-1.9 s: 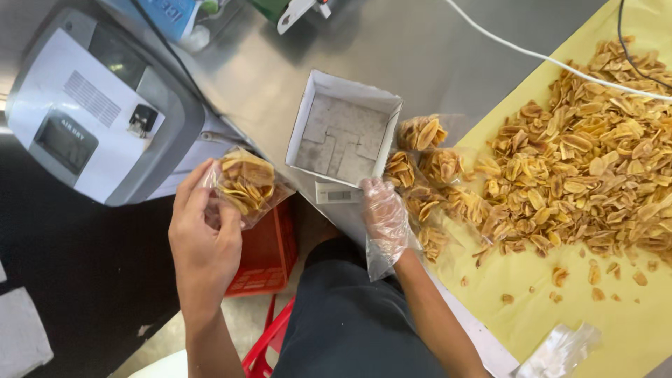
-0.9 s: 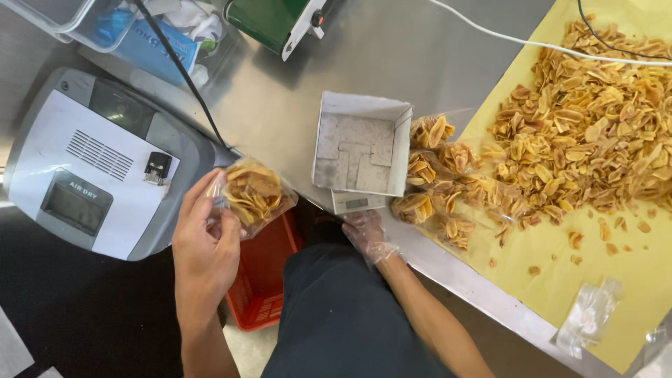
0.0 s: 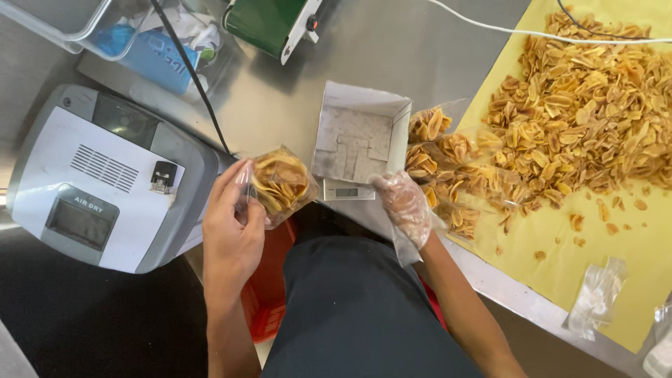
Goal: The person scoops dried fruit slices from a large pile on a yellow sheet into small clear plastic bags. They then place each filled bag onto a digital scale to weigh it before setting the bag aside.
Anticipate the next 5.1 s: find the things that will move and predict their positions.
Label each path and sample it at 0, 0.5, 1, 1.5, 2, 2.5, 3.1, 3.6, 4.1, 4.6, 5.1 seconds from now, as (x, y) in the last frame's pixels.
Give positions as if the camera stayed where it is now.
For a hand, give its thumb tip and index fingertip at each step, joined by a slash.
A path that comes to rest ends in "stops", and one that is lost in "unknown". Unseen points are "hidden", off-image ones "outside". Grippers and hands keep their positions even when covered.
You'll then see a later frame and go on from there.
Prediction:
clear bag of dried fruit slices: (280, 183) (283, 178) (288, 176) (253, 196) (301, 175) (374, 170) (359, 179) stops
white open cardboard box: (360, 134) (361, 148) stops
left hand: (255, 204)/(252, 164) (261, 194)/(257, 158) (267, 192)/(266, 151) (230, 216)/(220, 177) (285, 188)/(287, 154) (365, 169)/(379, 145) (346, 160)/(347, 152) (300, 193)/(295, 199) (323, 268)/(326, 273) (347, 258)/(354, 256) (349, 248)/(359, 243)
right hand: (380, 186)/(372, 183) (387, 208)/(385, 202) (393, 211)/(395, 205) (402, 188)/(406, 171) (415, 198)/(422, 190) (441, 224)/(452, 216) (444, 222)/(453, 213) (461, 212)/(469, 203) (554, 226)/(560, 225) (519, 206)/(538, 201) (559, 187)/(560, 183)

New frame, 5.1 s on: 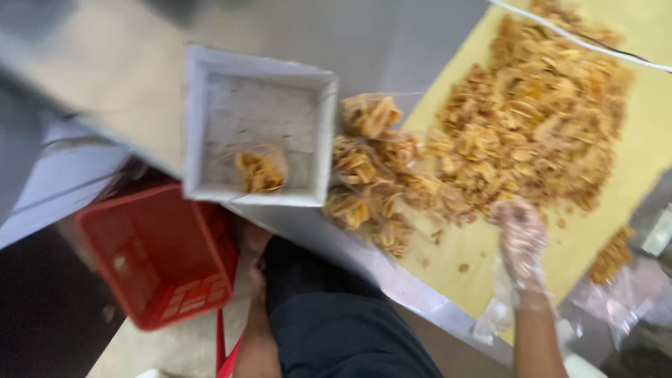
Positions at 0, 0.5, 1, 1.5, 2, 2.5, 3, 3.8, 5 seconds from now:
clear bag of dried fruit slices: (259, 170) (259, 170) (259, 170) (259, 170) (259, 170) (259, 170) (259, 170) (202, 169) (218, 190)
pinch of dried fruit slices: (498, 213) (226, 189) hidden hidden hidden hidden hidden hidden hidden
pinch of dried fruit slices: hidden hidden hidden hidden hidden (503, 191) (405, 211) (183, 174) hidden
left hand: (249, 239)/(265, 231) (235, 242)/(254, 233) (227, 244)/(243, 238) (243, 248)/(262, 241) (245, 251)/(251, 248) (164, 223)/(166, 216) (197, 160)/(212, 143) (141, 172)/(151, 149) (147, 205)/(149, 180)
right hand: (499, 205)/(501, 199) (250, 197)/(224, 181) (462, 141)/(463, 153) (434, 188)/(445, 180) (451, 171)/(464, 163) (511, 184)/(518, 182) (416, 208)/(426, 205) (212, 201)/(191, 177) (454, 248)/(464, 245)

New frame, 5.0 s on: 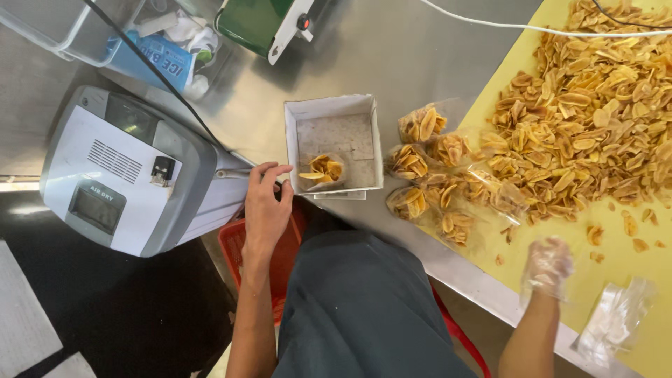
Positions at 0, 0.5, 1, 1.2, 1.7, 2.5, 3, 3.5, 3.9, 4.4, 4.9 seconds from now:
clear bag of dried fruit slices: (326, 170) (355, 177) outside outside outside outside outside hidden hidden hidden hidden
clear bag of dried fruit slices: (422, 124) (422, 124) (422, 124) (422, 124) (422, 124) (442, 124) (359, 127) (349, 169) (347, 168) (347, 168) (337, 161)
pinch of dried fruit slices: hidden hidden hidden hidden hidden hidden hidden hidden hidden (591, 219) (333, 133)
left hand: (288, 180)/(289, 165) (342, 186)/(339, 181) outside outside outside (459, 109)/(460, 105) (400, 114)/(397, 109) (379, 180)/(374, 170) (358, 176)/(357, 167) (322, 174)/(322, 166) (313, 169)/(317, 155)
right hand: (536, 236)/(548, 233) (516, 272)/(526, 270) (492, 282)/(497, 288) (480, 272)/(485, 279) (465, 267)/(469, 273) (474, 304)/(479, 310) (514, 273)/(519, 273) (510, 230)/(526, 221) (511, 230)/(514, 221) (579, 210)/(587, 208) (344, 136)/(334, 123)

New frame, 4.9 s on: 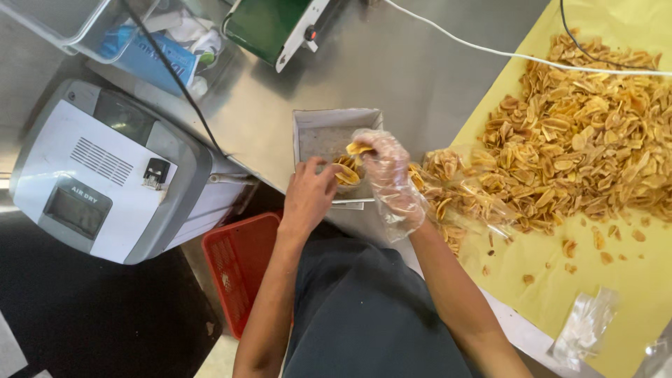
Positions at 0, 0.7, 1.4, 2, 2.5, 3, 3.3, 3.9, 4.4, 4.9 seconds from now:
pinch of dried fruit slices: hidden hidden hidden (583, 203) (361, 163) hidden hidden hidden hidden hidden
left hand: (333, 181)/(338, 168) (321, 172)/(322, 159) (312, 220)/(310, 210) (341, 212)/(339, 203) (328, 197)/(328, 188) (301, 195)/(300, 187) (320, 167)/(320, 165) (326, 153)/(321, 152) (364, 175)/(361, 170) (313, 215)/(309, 215)
right hand: (368, 151)/(361, 138) (397, 146)/(392, 133) (522, 204)/(541, 185) (573, 193)/(579, 191) (369, 155)/(363, 152) (408, 137)/(405, 128) (490, 165)/(492, 157) (564, 255)/(569, 248) (562, 209)/(563, 206) (515, 208)/(523, 195)

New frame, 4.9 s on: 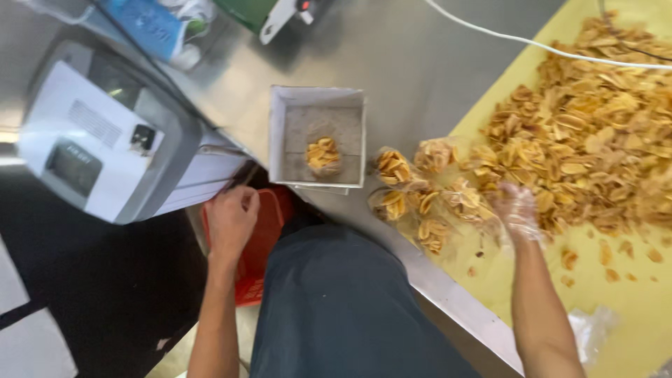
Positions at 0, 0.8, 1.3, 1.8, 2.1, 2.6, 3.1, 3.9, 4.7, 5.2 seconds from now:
pinch of dried fruit slices: hidden (528, 166) (305, 137) (308, 137) hidden hidden hidden hidden hidden hidden
dried fruit slice: hidden hidden hidden hidden hidden hidden hidden (305, 151) (416, 136) (461, 157)
left hand: (255, 196)/(253, 195) (275, 235)/(276, 234) (273, 238)/(277, 238) (276, 248)/(279, 246) (275, 244)/(279, 243) (274, 249)/(277, 251) (284, 261)/(283, 261) (278, 254)/(281, 254) (279, 254)/(280, 257) (271, 227)/(275, 229)
right hand: (487, 198)/(496, 185) (511, 169)/(521, 159) (302, 136)/(302, 126) (306, 132)/(307, 118) (295, 135)/(296, 128) (506, 154)/(510, 143) (507, 183)/(511, 180) (308, 151)/(307, 144) (411, 139)/(419, 131) (456, 164)/(465, 154)

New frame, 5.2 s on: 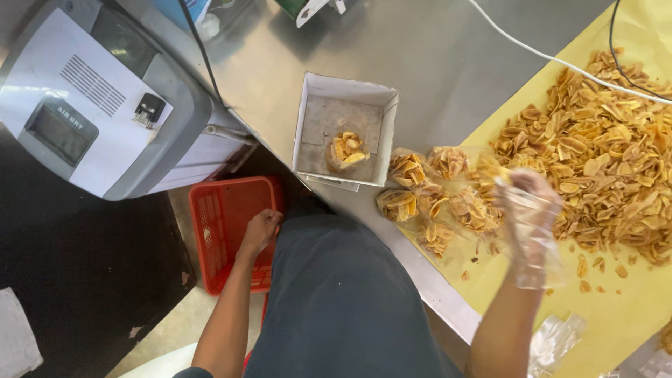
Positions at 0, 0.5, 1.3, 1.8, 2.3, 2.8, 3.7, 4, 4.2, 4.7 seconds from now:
clear bag of dried fruit slices: (346, 150) (346, 150) (346, 150) (346, 150) (438, 14) outside outside outside hidden hidden
clear bag of dried fruit slices: (448, 162) (448, 162) (448, 162) (448, 162) (448, 162) (448, 162) (458, 184) (491, 146) (466, 127) (339, 155)
dried fruit slice: (502, 174) (358, 143) hidden hidden hidden hidden hidden hidden hidden hidden
left hand: (278, 214)/(280, 217) (278, 229)/(283, 231) (259, 209)/(264, 210) (321, 158)/(329, 144) outside outside (470, 169)/(475, 170) (517, 148)/(523, 143) (503, 144)/(503, 133) (352, 178)/(352, 169)
right hand: (497, 180)/(505, 172) (365, 151)/(366, 140) (564, 191)/(564, 188) (593, 223)/(596, 219) (549, 265)/(563, 267) (541, 251)/(556, 253) (525, 283)/(544, 282) (507, 314)/(524, 315) (515, 311)/(534, 312) (524, 251)/(533, 251)

